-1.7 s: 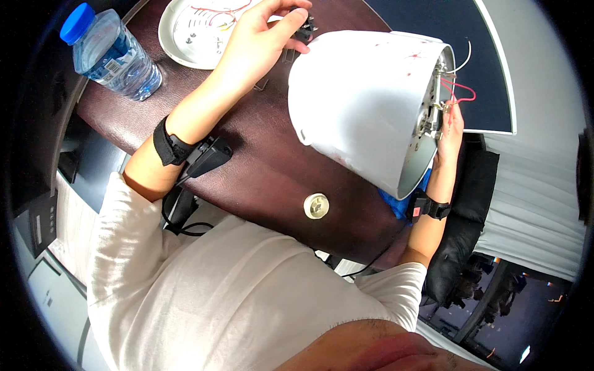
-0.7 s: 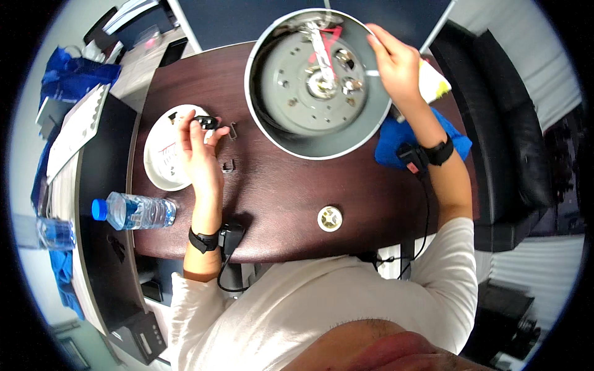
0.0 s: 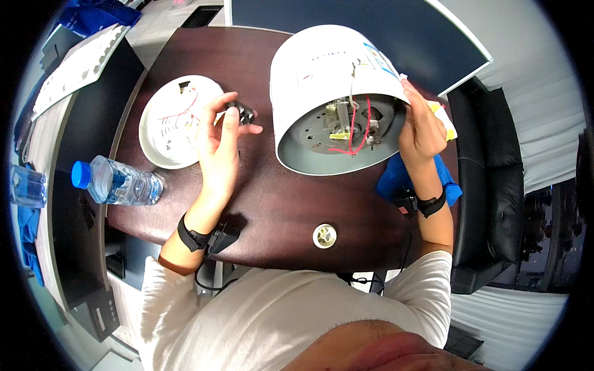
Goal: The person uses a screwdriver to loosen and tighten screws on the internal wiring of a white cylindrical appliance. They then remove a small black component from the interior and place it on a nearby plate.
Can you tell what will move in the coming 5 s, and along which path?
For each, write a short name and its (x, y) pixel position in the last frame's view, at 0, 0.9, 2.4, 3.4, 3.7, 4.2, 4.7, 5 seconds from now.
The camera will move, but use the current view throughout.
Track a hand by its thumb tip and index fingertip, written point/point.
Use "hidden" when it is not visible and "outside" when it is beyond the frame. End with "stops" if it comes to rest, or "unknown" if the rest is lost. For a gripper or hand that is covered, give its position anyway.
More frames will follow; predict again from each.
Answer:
white rice cooker body: (338, 100) (280, 112) (294, 112) (313, 121) (324, 98) (331, 99) (352, 101) (348, 112)
small black power socket: (240, 113) (195, 110) hidden hidden hidden hidden (182, 103) (172, 97)
left hand: (233, 108)/(236, 94) (181, 108)/(183, 96) (220, 97)/(219, 89) (226, 101)/(230, 97) (256, 111)/(256, 104) (240, 98)/(239, 103) (176, 103)/(178, 89) (168, 96)/(164, 85)
right hand: (409, 97)/(408, 84) (318, 182)/(327, 134) (353, 131)/(358, 88) (393, 154)/(398, 130) (378, 122)/(380, 114) (398, 118)/(397, 122) (416, 123)/(417, 114) (440, 111)/(429, 99)

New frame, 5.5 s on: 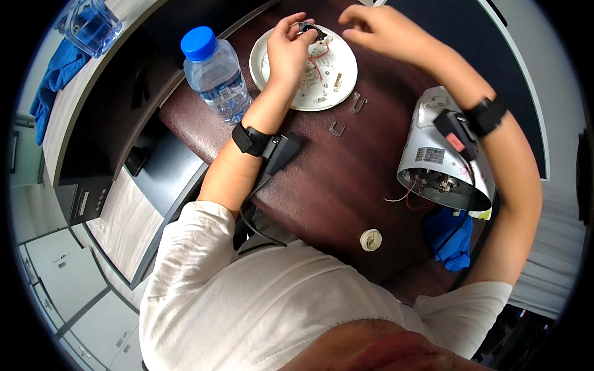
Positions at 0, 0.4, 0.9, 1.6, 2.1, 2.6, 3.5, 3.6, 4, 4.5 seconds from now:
white rice cooker body: (440, 153) (440, 153) (440, 153) (443, 139) (429, 130) (417, 122) (420, 112) (421, 112) (435, 130) (447, 142)
small black power socket: (313, 33) (327, 30) (336, 36) (492, 126) (494, 186) (478, 190) (425, 159) (429, 159) (483, 186) (500, 201)
red and white wire: (320, 54) (320, 54) (320, 54) (320, 54) (320, 54) (334, 79) (362, 50) (364, 49) (380, 77) (394, 108)
left hand: (314, 30)/(305, 16) (318, 32)/(313, 18) (322, 28)/(323, 25) (342, 96)/(340, 93) (317, 88)/(324, 72) (314, 71)/(315, 66) (346, 41)/(346, 46) (349, 41)/(349, 46) (382, 61)/(377, 64) (368, 67)/(364, 60)
right hand: (349, 35)/(348, 25) (329, 27)/(328, 27) (328, 27)/(329, 29) (496, 116)/(487, 104) (494, 184)/(496, 168) (473, 189)/(480, 172) (407, 167)/(406, 149) (412, 168)/(412, 151) (475, 189)/(470, 172) (508, 198)/(495, 180)

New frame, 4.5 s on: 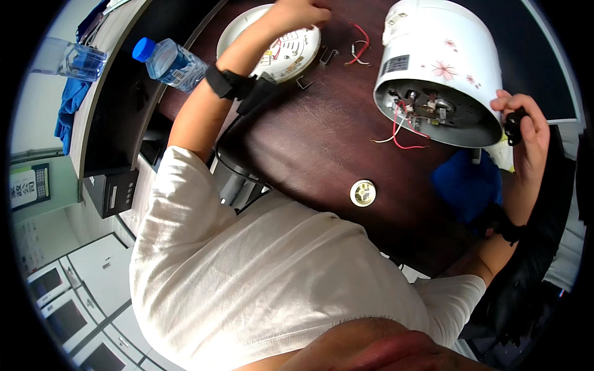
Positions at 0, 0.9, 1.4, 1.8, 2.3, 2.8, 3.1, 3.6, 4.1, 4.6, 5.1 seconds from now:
white rice cooker body: (439, 72) (449, 77) (452, 78) (458, 83) (466, 88) (459, 86) stops
small black power socket: (514, 126) (516, 135) (518, 137) (524, 146) (506, 160) (332, 96) (331, 75) (322, 69) (321, 69) (315, 70) (304, 55)
round white plate-like base cover: (269, 44) (269, 44) (269, 44) (270, 42) (295, 31) (288, 35) (286, 37) (287, 43) (288, 46) (288, 47) (291, 36)
short red wire: (277, 46) (331, 48) (361, 52) stops
left hand: (325, 16)/(325, 12) (281, 41)/(275, 34) (362, 48)/(340, 38) (317, 53)/(310, 46) (290, 64)/(293, 55) (304, 66)/(306, 48) (309, 70)/(316, 58) (313, 82)/(320, 54) (316, 79)/(320, 56) (310, 81)/(319, 59) (300, 66)/(311, 45)
right hand: (523, 118)/(502, 99) (522, 123)/(512, 107) (528, 124)/(517, 113) (531, 138)/(524, 123) (497, 159)/(507, 140) (328, 100)/(331, 91) (331, 72)/(332, 72) (326, 71)/(326, 70) (330, 72)/(331, 72) (329, 82)/(337, 70) (327, 76)/(338, 46)

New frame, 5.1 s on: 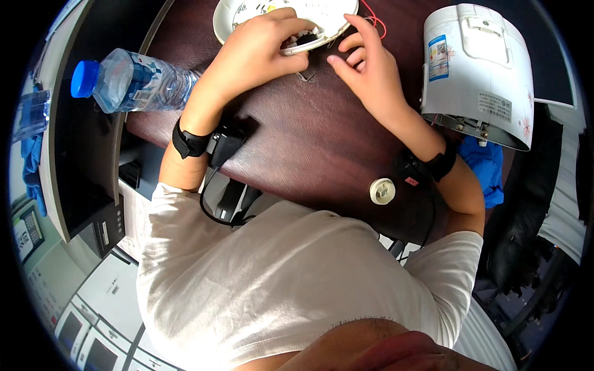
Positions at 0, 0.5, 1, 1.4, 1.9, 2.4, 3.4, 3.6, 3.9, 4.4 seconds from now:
small black power socket: (304, 40) (293, 26) (316, 49) (326, 61) (329, 61) (331, 60) (321, 47) (318, 44) (320, 43) (322, 40)
round white plate-like base cover: (285, 16) (285, 3) (293, 15) (291, 28) (309, 24) (311, 26) (322, 31) (321, 30) (320, 28) (321, 17)
left hand: (300, 54)/(313, 26) (298, 47)/(304, 20) (310, 66)/(320, 40) (316, 75)/(324, 51) (312, 71)/(330, 44) (310, 72)/(326, 44) (301, 60)/(302, 42) (298, 56)/(299, 36) (296, 53)/(303, 33) (294, 46)/(302, 28)
right hand: (332, 62)/(344, 26) (341, 70)/(351, 43) (334, 49)/(325, 67) (350, 56)/(335, 79) (346, 55)/(337, 81) (348, 56)/(339, 83) (349, 59)/(337, 77) (337, 56)/(333, 70) (337, 52)/(326, 64) (340, 44)/(324, 55)

